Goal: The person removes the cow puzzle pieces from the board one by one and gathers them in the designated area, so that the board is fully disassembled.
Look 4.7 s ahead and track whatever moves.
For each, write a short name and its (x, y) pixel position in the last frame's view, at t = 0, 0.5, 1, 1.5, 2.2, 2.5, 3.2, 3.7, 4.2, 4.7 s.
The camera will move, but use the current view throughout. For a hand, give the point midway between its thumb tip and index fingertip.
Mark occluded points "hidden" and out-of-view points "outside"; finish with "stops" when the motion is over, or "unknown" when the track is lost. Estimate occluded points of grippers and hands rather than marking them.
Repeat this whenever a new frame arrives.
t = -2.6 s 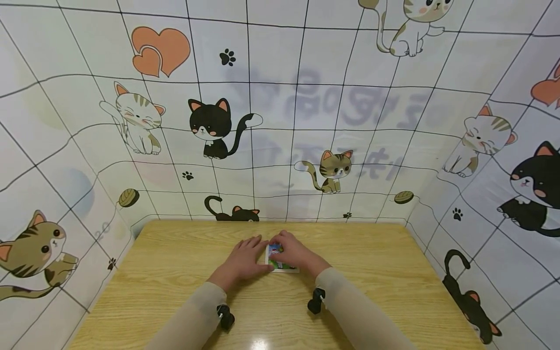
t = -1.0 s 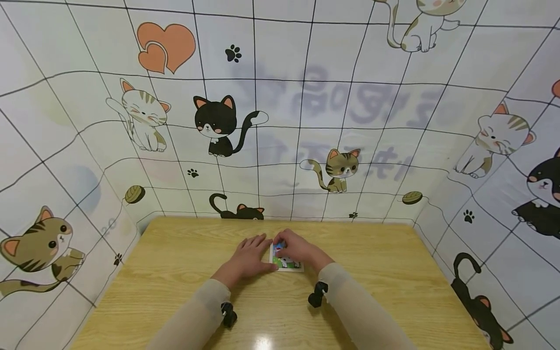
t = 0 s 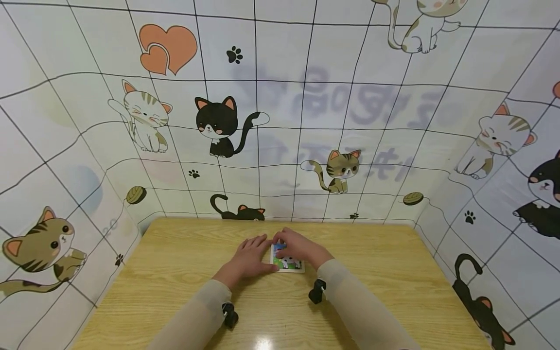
blue and pink corner puzzle piece: (279, 248) (279, 248) (279, 246) (279, 246) (279, 246) (282, 245) (297, 245) (309, 244) (318, 244) (320, 246)
right hand: (278, 251) (278, 251) (278, 250) (278, 249) (280, 247) (284, 245) (301, 246) (313, 246) (323, 245) (325, 246)

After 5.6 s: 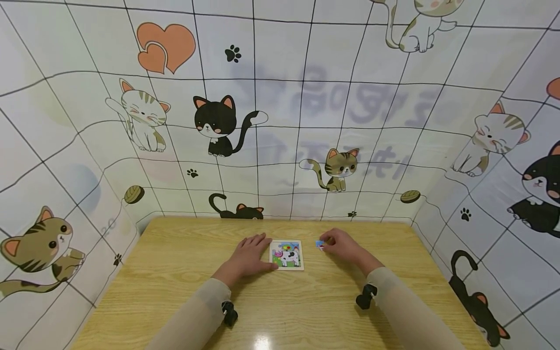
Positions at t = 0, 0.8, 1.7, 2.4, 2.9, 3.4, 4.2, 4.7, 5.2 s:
right hand: (325, 245) (313, 240) (285, 246) (284, 250) (285, 250) (286, 247) (286, 250) (287, 248) (290, 241)

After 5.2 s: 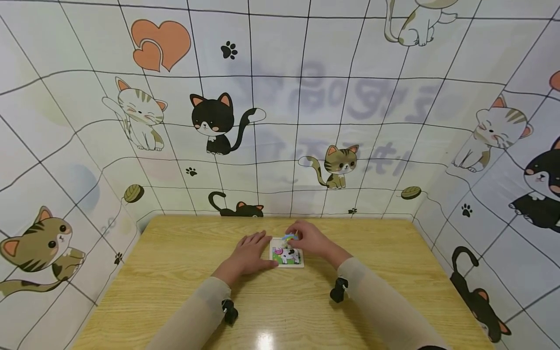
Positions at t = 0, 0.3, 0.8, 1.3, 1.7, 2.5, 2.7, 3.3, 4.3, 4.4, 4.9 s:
blue and yellow edge puzzle piece: (291, 237) (298, 235) (314, 234) (329, 233) (332, 233) (335, 238) stops
right hand: (290, 239) (297, 236) (313, 236) (328, 235) (333, 234) (336, 238) (334, 240) (335, 241) (335, 239) (335, 238) (325, 238)

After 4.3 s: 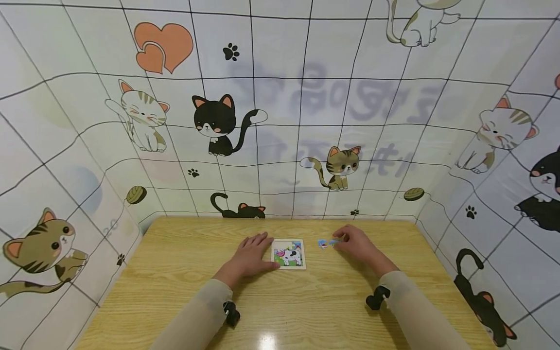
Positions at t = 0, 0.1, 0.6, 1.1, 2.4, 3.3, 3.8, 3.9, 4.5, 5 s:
right hand: (337, 241) (337, 240) (327, 240) (315, 243) (296, 251) (295, 250) (295, 248) stops

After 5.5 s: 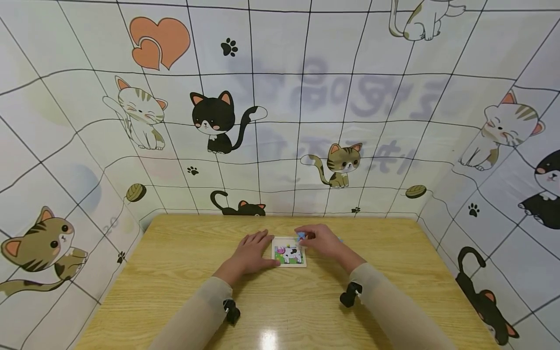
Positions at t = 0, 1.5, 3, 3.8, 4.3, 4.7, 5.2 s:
blue sky corner puzzle piece: (302, 235) (335, 230) (355, 232) (350, 237) stops
right hand: (300, 237) (334, 231) (355, 232) (351, 238) stops

